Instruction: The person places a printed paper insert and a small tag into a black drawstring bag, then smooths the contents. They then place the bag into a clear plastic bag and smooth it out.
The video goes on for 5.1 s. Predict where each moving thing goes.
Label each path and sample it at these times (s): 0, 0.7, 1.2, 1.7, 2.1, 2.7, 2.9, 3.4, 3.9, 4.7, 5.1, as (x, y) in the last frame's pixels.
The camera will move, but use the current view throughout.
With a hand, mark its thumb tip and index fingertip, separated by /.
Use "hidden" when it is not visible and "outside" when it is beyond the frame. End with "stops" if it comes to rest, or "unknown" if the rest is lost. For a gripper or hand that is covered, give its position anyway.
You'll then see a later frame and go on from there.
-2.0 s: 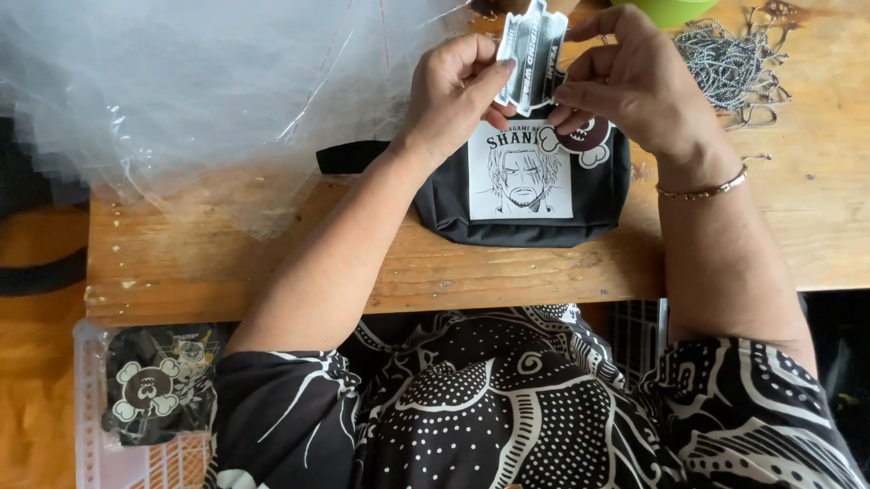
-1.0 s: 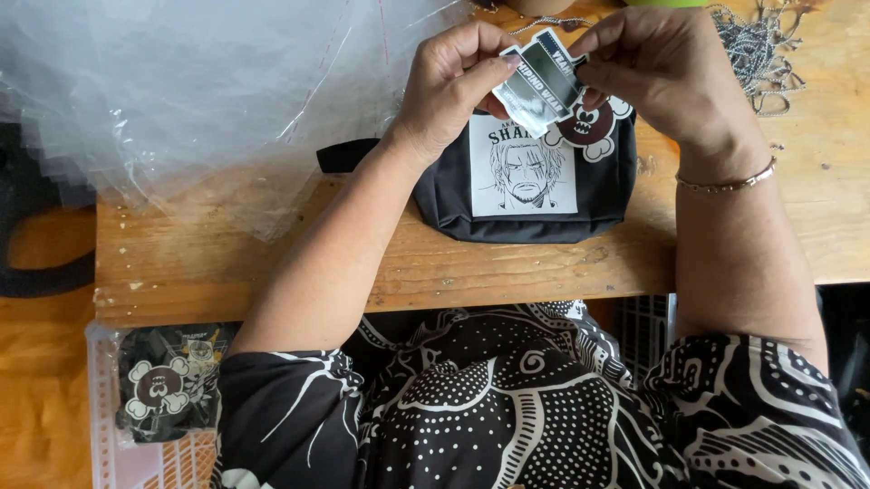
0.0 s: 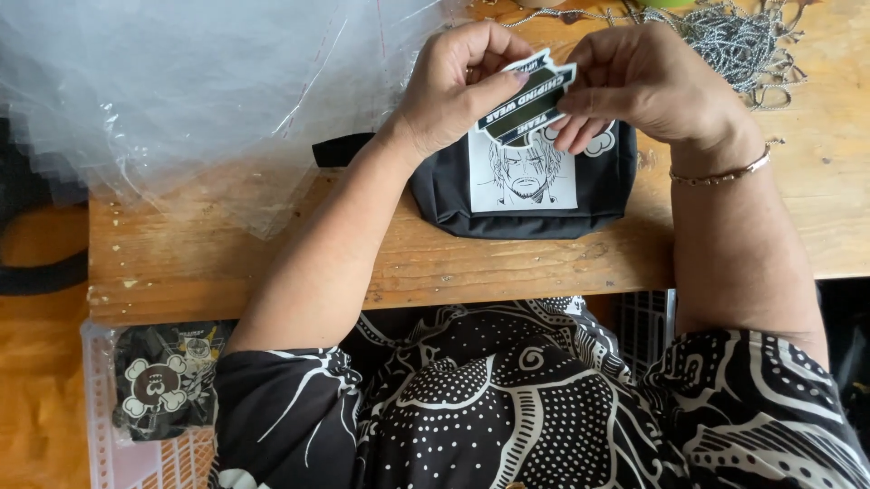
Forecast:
black and white die-cut sticker: (526, 99) (523, 135) (524, 136) (510, 165) (512, 184) (510, 180) (511, 185) (514, 168) (506, 174) (509, 160) (504, 143)
left hand: (527, 76)/(529, 65) (540, 102)/(545, 104) (538, 106)/(541, 105) (541, 106)/(533, 103) (532, 147)/(531, 115) (514, 166)/(529, 116) (510, 162)/(527, 116) (499, 165)/(515, 136) (504, 150)/(502, 138) (514, 146)/(514, 128) (516, 66)/(505, 81)
right hand: (559, 111)/(560, 104) (556, 134)/(563, 132) (556, 136)/(558, 129) (541, 160)/(551, 156) (548, 179)/(557, 166) (540, 183)/(570, 172) (539, 188)/(566, 175) (545, 171)/(566, 159) (541, 171)/(557, 150) (542, 154)/(561, 149) (542, 139)/(572, 145)

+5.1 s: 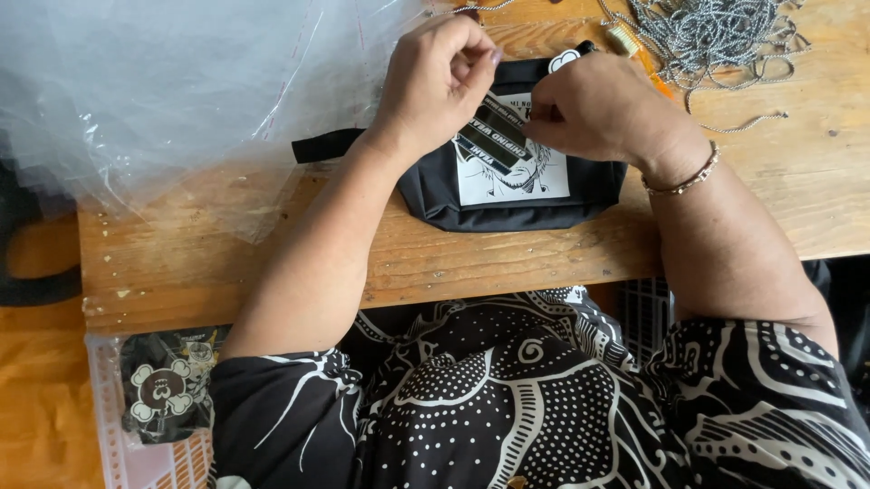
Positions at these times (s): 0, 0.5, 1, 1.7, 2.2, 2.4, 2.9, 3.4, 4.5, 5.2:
black and white die-cut sticker: (492, 133) (481, 122) (485, 122) (486, 130) (488, 132) (491, 151) (495, 170) (507, 197) (506, 200) (516, 187)
left hand: (497, 53)/(486, 69) (469, 44)/(465, 51) (473, 64)/(467, 66) (476, 78)/(466, 73) (478, 80)/(462, 80) (488, 85)/(465, 79) (489, 89)/(465, 79) stops
right hand: (532, 127)/(563, 131) (516, 117)/(541, 129) (523, 114)/(542, 120) (521, 122)/(543, 129) (522, 127)/(545, 134) (524, 138)/(540, 138) (524, 154)/(540, 147) (530, 185)/(543, 170) (525, 199)/(537, 168) (534, 181)/(539, 162)

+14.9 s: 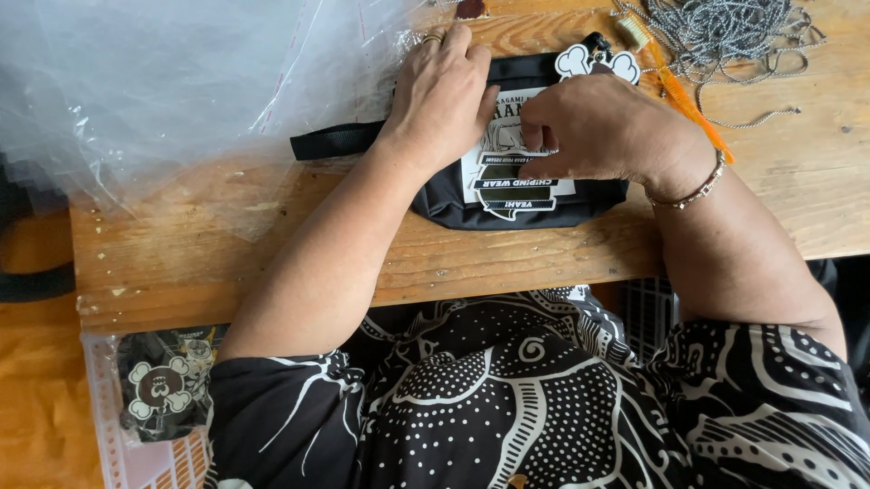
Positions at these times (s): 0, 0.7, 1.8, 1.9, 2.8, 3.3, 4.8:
black and white die-cut sticker: (515, 183) (512, 185) (513, 182) (514, 182) (512, 182) (515, 182) (517, 146)
right hand: (529, 178)/(540, 153) (528, 179)/(539, 153) (527, 179)/(541, 152) (527, 179)/(541, 152) (527, 178)/(539, 151) (526, 176)/(539, 151) (532, 151)/(545, 106)

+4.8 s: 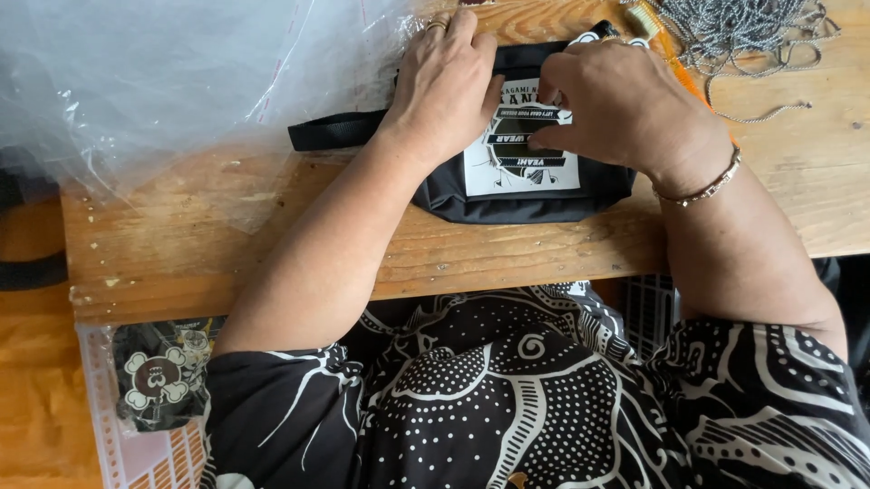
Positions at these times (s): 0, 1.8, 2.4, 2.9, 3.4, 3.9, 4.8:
black and white die-cut sticker: (527, 140) (553, 175) stops
black pouch with white print and skull tag: (522, 136) (528, 163) (535, 158) (568, 137) stops
clear plastic bag: hidden (270, 71) (261, 59) (275, 65) (371, 91) (395, 78) (530, 42)
left hand: (496, 77)/(480, 59) (426, 32)/outside outside outside (569, 83)/(551, 82) (545, 78)/(516, 52) (452, 44)/(410, 2)
right hand: (537, 144)/(552, 98) (590, 58)/(617, 54) (553, 92)/(567, 79) (621, 81)/(631, 53) (535, 31)/(539, 59) (558, 26)/(543, 24) outside

